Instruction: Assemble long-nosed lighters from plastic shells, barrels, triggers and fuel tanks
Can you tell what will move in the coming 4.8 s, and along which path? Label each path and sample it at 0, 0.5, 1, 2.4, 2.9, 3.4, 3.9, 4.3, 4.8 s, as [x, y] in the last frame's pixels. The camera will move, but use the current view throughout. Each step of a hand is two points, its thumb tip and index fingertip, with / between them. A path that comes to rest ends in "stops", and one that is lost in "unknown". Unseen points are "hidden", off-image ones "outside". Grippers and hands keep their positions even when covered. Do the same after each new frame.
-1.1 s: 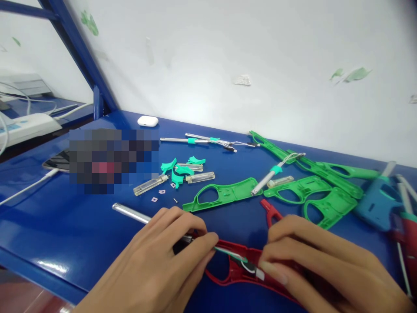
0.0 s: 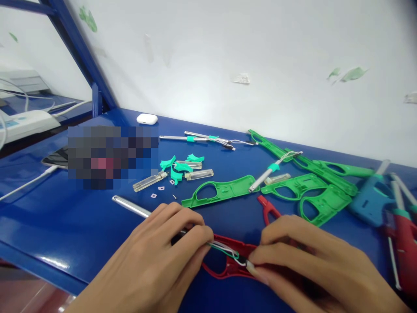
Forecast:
red lighter shell half: [246, 263] [245, 262] [247, 261] [246, 267] [241, 266] [243, 274] [242, 270] stops
metal barrel with teal collar and wired igniter: [171, 226] [170, 228] [170, 230] [169, 233] [163, 228] [166, 238] [169, 229] [169, 217] [171, 217]
teal plastic trigger: [176, 176] [176, 176] [176, 176] [176, 176] [176, 176] [175, 175] [188, 203] [215, 237] [217, 244]
left hand: [203, 235]/[212, 247] [202, 237]/[206, 251] [208, 245]/[216, 248] [200, 238]/[215, 256] [169, 219]/[196, 222] [170, 174]/[180, 173] [182, 212]/[186, 199] [200, 236]/[225, 234] [194, 244]/[219, 227]

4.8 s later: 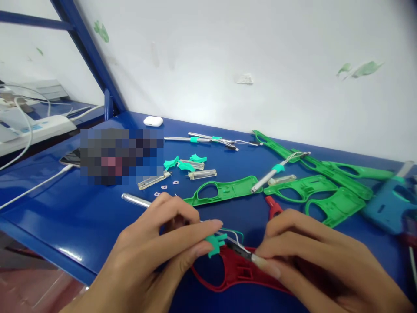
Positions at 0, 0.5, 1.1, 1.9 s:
teal plastic trigger: [216, 243] [220, 247] [221, 262] [222, 244]
left hand: [193, 242]/[217, 226] [203, 242]/[223, 244] [193, 271]/[212, 250] [188, 245]/[202, 241]
right hand: [258, 249]/[252, 266] [259, 260]/[255, 281] [254, 265]/[252, 285] [252, 261]/[252, 266]

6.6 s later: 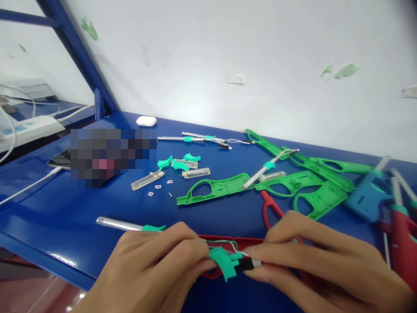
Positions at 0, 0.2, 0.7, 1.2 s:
teal plastic trigger: [225, 262] [224, 260] [223, 256] [222, 248]
left hand: [234, 248]/[224, 231] [229, 250]/[222, 235] [188, 238]/[209, 254] [184, 237]/[208, 252]
right hand: [247, 256]/[245, 259] [245, 253]/[242, 255] [249, 253]/[247, 254] [249, 245]/[247, 247]

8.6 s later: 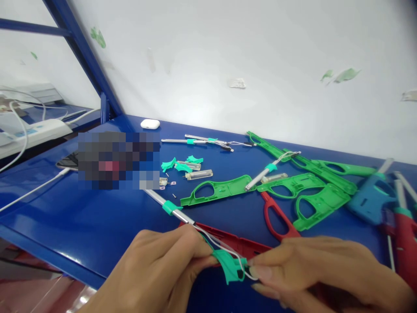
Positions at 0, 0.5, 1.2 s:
red lighter shell half: [238, 246] [238, 246] [240, 263]
left hand: [194, 245]/[210, 265] [197, 246]/[211, 266] [224, 254]/[227, 253]

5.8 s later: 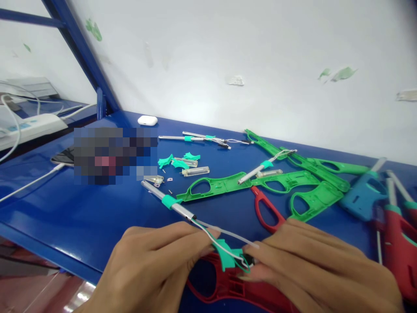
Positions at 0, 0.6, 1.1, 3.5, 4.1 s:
red lighter shell half: hidden [238, 287] [238, 286] [241, 281] [237, 274]
metal barrel with teal collar and wired igniter: hidden [177, 207] [179, 206] [181, 214] [181, 212]
teal plastic trigger: [226, 255] [226, 255] [226, 254] [219, 278] [221, 269]
left hand: [201, 236]/[221, 256] [188, 240]/[221, 254] [182, 242]/[211, 240] [178, 246]/[220, 264] [178, 231]/[217, 254]

